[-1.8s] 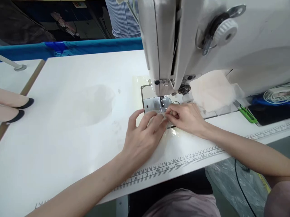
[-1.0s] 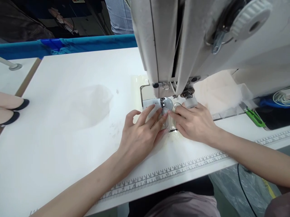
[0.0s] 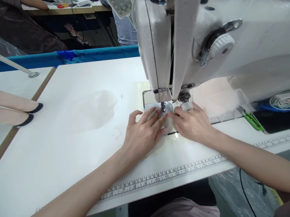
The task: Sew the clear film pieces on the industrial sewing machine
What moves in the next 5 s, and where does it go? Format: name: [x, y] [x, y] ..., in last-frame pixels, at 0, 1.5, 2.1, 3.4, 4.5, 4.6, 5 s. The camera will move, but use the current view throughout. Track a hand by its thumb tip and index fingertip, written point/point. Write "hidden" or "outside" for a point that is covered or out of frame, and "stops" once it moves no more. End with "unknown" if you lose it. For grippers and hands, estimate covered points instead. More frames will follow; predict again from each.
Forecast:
sheer translucent film piece: [167, 124] [165, 127] [165, 121] [163, 117] [160, 116] [161, 115] [162, 113]
left hand: [165, 126]/[168, 115] [161, 135]/[169, 126] [159, 124]/[167, 117] [159, 122]/[165, 115] [152, 119]/[159, 114] [151, 119]/[162, 113] [153, 120]/[163, 115]
right hand: [177, 117]/[173, 116] [175, 123]/[172, 127] [176, 114]/[171, 120] [169, 118]/[168, 113] [171, 122]/[162, 123] [168, 126]/[161, 125] [166, 126]/[169, 122]

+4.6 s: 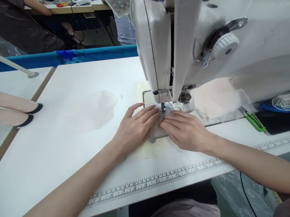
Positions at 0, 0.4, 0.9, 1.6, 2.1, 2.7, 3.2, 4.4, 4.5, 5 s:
sheer translucent film piece: [161, 116] [163, 114] [164, 112] [165, 111] [164, 111] [164, 111] [163, 111] [168, 131] [184, 153] [162, 163]
left hand: [152, 120]/[163, 114] [154, 121]/[164, 116] [159, 126]/[167, 116] [158, 125]/[166, 116] [158, 127]/[164, 117] [157, 124]/[165, 115] [157, 123]/[165, 115] [165, 133]/[170, 125] [164, 141]/[163, 142] outside
right hand: [169, 127]/[162, 126] [167, 127]/[170, 123] [170, 117]/[170, 112] [174, 117]/[168, 114] [180, 119]/[169, 122] [179, 118]/[169, 119] [179, 119]/[168, 120] [176, 141]/[171, 140] [184, 151]/[178, 144] [164, 145]/[159, 147]

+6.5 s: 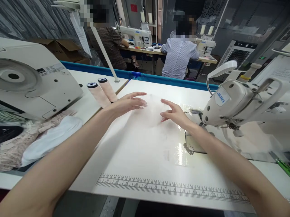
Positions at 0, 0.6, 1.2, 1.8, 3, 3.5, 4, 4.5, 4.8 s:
sheer translucent film piece: hidden hidden hidden hidden hidden [256, 129] [247, 130] [262, 147] [244, 171]
left hand: [148, 102]/[148, 94] [138, 115]/[140, 104] [141, 113]/[146, 96] [141, 118]/[142, 100] [153, 119]/[146, 99] unknown
right hand: [160, 114]/[161, 100] [161, 116]/[160, 97] [158, 117]/[163, 99] [157, 120]/[162, 102] [165, 119]/[164, 111] [257, 149]/[243, 144] [271, 139]/[257, 132] [267, 144]/[251, 142] [259, 169]/[255, 176]

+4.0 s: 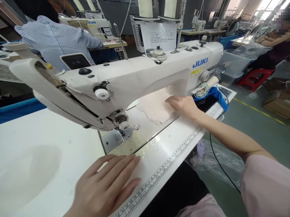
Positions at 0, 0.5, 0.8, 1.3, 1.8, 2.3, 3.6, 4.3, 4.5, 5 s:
sheer translucent film piece: [158, 105] [160, 120] [136, 172] [122, 171] [110, 173] [115, 174] [116, 184] [119, 174] stops
left hand: [142, 171]/[146, 160] [151, 162]/[145, 137] [149, 168]/[144, 144] [124, 158]/[117, 178] [110, 150]/[111, 175] [116, 160]/[121, 156] [105, 163]/[103, 170] [115, 156]/[114, 156] [117, 158]/[120, 152] [118, 159]/[121, 155]
right hand: [172, 102]/[166, 102] [160, 115]/[156, 119] [145, 159]/[154, 159] [138, 170]/[139, 157] [112, 197]/[130, 183] [117, 175]/[124, 184] [124, 164]/[128, 160] [124, 150]/[122, 149] [125, 151]/[121, 147] [127, 154]/[122, 153]

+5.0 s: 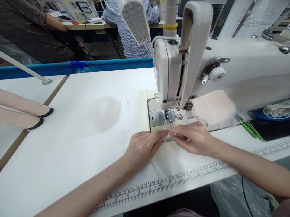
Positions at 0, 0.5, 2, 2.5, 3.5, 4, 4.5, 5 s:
sheer translucent film piece: [168, 151] [168, 151] [170, 136] [171, 134] [169, 129] [170, 127] [173, 133] [172, 122]
left hand: [165, 137]/[167, 134] [165, 137]/[163, 139] [166, 139]/[170, 135] [165, 135]/[170, 127] [167, 132]/[170, 123] [166, 131]/[170, 121] [163, 139]/[163, 141] [170, 127]/[164, 136]
right hand: [174, 137]/[171, 134] [176, 136]/[171, 137] [170, 123]/[170, 123] [173, 127]/[173, 120] [174, 123]/[172, 117] [176, 122]/[174, 118] [185, 137]/[186, 141] [180, 121]/[173, 120]

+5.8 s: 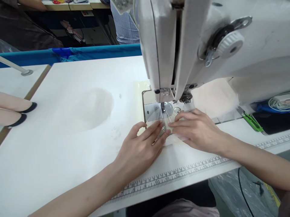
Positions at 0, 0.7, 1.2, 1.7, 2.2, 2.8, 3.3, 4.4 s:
sheer translucent film piece: [166, 125] [166, 119] [168, 114] [166, 121] [165, 119] [165, 116] [164, 114] [162, 115]
left hand: [161, 139]/[169, 132] [160, 123]/[166, 116] [162, 116]/[165, 119] [161, 131]/[167, 125] [160, 126]/[167, 121] [159, 124]/[165, 120] [158, 120]/[166, 116] [162, 122]/[154, 119]
right hand: [176, 129]/[173, 132] [171, 117]/[169, 116] [170, 114]/[167, 112] [174, 123]/[170, 126] [172, 120]/[169, 121] [172, 119]/[168, 119] [171, 116]/[168, 115] [179, 115]/[170, 114]

